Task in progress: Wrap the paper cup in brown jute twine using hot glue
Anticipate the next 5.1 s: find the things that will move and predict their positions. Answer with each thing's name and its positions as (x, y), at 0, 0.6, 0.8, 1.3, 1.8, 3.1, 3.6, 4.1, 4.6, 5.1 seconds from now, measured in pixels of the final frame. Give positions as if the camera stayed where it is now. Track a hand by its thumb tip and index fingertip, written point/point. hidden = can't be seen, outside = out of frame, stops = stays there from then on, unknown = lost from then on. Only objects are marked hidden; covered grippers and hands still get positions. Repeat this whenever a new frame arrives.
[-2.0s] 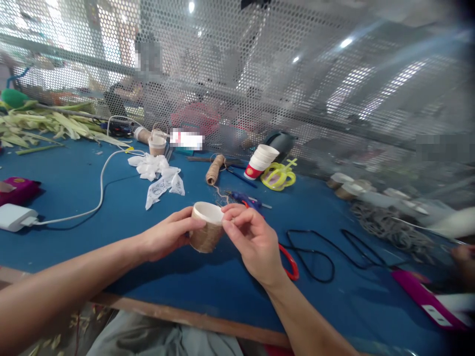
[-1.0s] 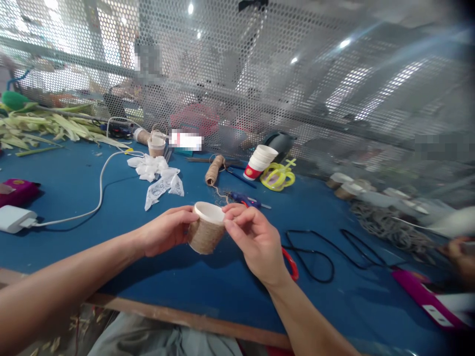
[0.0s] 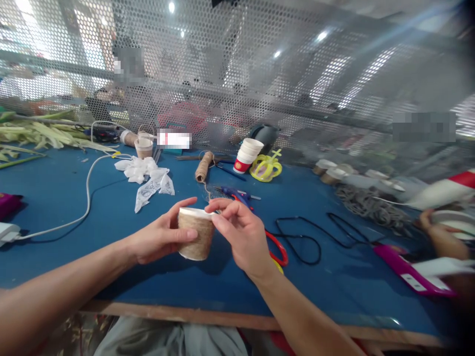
twine-wrapped paper cup: (195, 234) (195, 231) (194, 229) (194, 232) (195, 232) (217, 293) (205, 227) (199, 223) (196, 216) (196, 216)
blue hot glue gun: (239, 196) (239, 196) (239, 196) (239, 196) (239, 196) (239, 196) (238, 196) (250, 189) (242, 216) (240, 219)
brown jute twine strand: (209, 199) (206, 200) (206, 199) (204, 199) (205, 198) (191, 213) (186, 200) (186, 197) (187, 193) (188, 192)
left hand: (197, 232)/(197, 200) (198, 234)/(191, 196) (197, 238)/(198, 209) (198, 225)/(197, 229) (198, 222)/(196, 225) (190, 278)/(187, 275) (196, 225)/(188, 225) (194, 220)/(187, 219) (193, 213)/(186, 215) (194, 213)/(186, 216)
right hand: (214, 214)/(224, 224) (207, 217)/(217, 223) (204, 219)/(212, 226) (200, 220)/(208, 226) (200, 219)/(207, 223) (205, 216)/(206, 218) (238, 202)/(240, 199) (235, 201)/(238, 210) (227, 226)/(227, 233) (227, 228)/(223, 231)

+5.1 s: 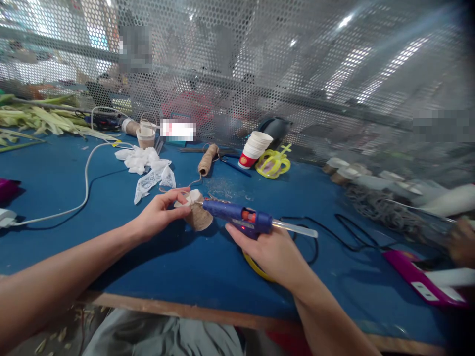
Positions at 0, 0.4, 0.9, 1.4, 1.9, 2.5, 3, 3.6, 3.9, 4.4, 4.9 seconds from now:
blue hot glue gun: (243, 217) (245, 216) (244, 219) (246, 216) (248, 214) (246, 216) (240, 222) (247, 213) (247, 210) (252, 193) (245, 190)
right hand: (229, 225)/(224, 228) (232, 225)/(226, 226) (234, 226)/(228, 226) (235, 224)/(229, 225) (233, 222)/(241, 236) (237, 228)/(227, 226) (227, 230)/(224, 240) (234, 221)/(235, 231) (233, 219)/(241, 234) (238, 204)/(241, 208) (244, 191)/(253, 198)

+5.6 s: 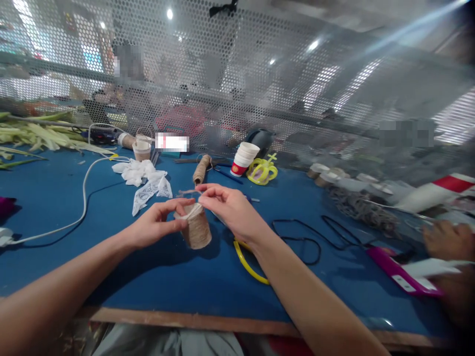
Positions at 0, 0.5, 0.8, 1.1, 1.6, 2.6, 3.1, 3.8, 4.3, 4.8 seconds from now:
twine-wrapped paper cup: (196, 226) (196, 235) (196, 239) (197, 241) (196, 237) (191, 234) (192, 240) (194, 247) (197, 239) (195, 240)
brown jute twine strand: (192, 200) (208, 207) (205, 207) (203, 204) (207, 201) (208, 208) (206, 203) (209, 201) (206, 202) (202, 203)
left hand: (189, 223)/(183, 225) (188, 225)/(184, 225) (188, 225)/(185, 225) (188, 225)/(186, 228) (186, 222)/(185, 223) (187, 220)/(185, 222) (186, 224)/(181, 227) (181, 227)/(183, 228) (195, 242)/(198, 225) (195, 233)/(191, 233)
right hand: (198, 199)/(199, 204) (216, 209)/(221, 214) (214, 210)/(218, 214) (213, 212)/(217, 216) (216, 214)/(220, 219) (218, 212)/(223, 217) (213, 215)/(217, 219) (212, 220)/(220, 222) (206, 222)/(211, 225) (203, 221)/(207, 226)

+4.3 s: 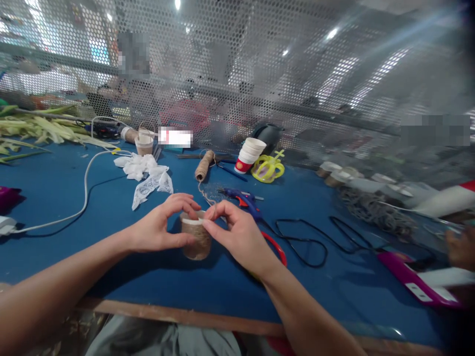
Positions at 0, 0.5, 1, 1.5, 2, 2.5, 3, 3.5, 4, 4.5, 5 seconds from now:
twine-wrapped paper cup: (195, 235) (193, 236) (192, 237) (200, 232) (201, 238) (206, 248) (204, 239) (199, 221) stops
blue hot glue gun: (242, 198) (242, 198) (242, 198) (242, 198) (242, 198) (242, 198) (241, 199) (261, 194) (242, 225) (241, 224) (238, 228)
brown jute twine strand: (206, 198) (202, 198) (200, 200) (197, 198) (195, 197) (184, 210) (178, 197) (186, 193) stops
left hand: (194, 238)/(197, 221) (193, 229)/(190, 229) (194, 227)/(189, 227) (194, 224)/(185, 227) (196, 238)/(191, 242) (198, 246)/(191, 250) (196, 235)/(191, 239) (193, 219)/(184, 223) (192, 213)/(184, 218) stops
right hand: (205, 218)/(210, 222) (202, 217)/(206, 222) (198, 219)/(203, 223) (248, 185)/(250, 189) (189, 200)/(195, 213) (171, 205)/(181, 208) (248, 209)/(250, 209) (238, 206)/(238, 209) (230, 231)/(223, 232) (228, 235)/(219, 234) (227, 235)/(219, 234)

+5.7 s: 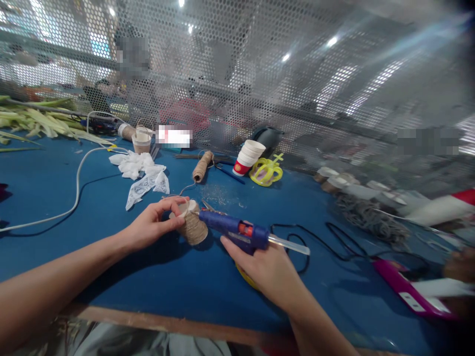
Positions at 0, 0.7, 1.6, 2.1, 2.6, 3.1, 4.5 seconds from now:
blue hot glue gun: (239, 230) (242, 226) (242, 229) (243, 222) (243, 229) (243, 227) (235, 194)
right hand: (235, 244)/(214, 238) (231, 236)/(219, 233) (230, 239)/(217, 237) (229, 230)/(223, 235) (229, 234)/(221, 236) (229, 238)/(220, 239) (234, 195)/(245, 205)

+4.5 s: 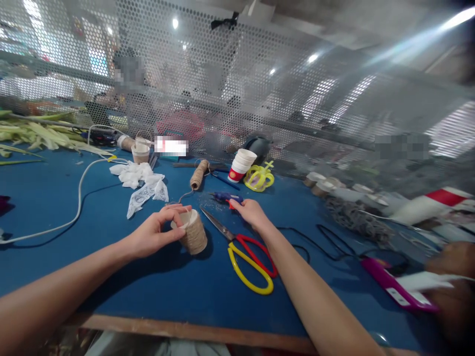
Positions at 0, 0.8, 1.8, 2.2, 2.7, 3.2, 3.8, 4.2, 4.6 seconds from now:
twine-wrapped paper cup: (192, 232) (194, 237) (197, 256) (196, 260) (194, 262) (193, 257) (190, 251) stops
brown jute twine strand: (181, 199) (201, 205) (210, 204) (215, 206) (213, 204) (212, 204) (205, 209) stops
left hand: (186, 231)/(178, 234) (186, 225)/(179, 229) (181, 239)/(179, 242) (180, 241)/(177, 242) (175, 240)/(175, 240) (177, 235)/(177, 235) (188, 249)/(185, 246) (187, 245)/(181, 244) (190, 243)/(186, 242)
right hand: (229, 201)/(240, 210) (203, 206)/(211, 212) (209, 217)/(218, 227) (210, 219)/(217, 230) (212, 230)/(224, 233) (209, 229)/(222, 230) (198, 234)/(210, 237) stops

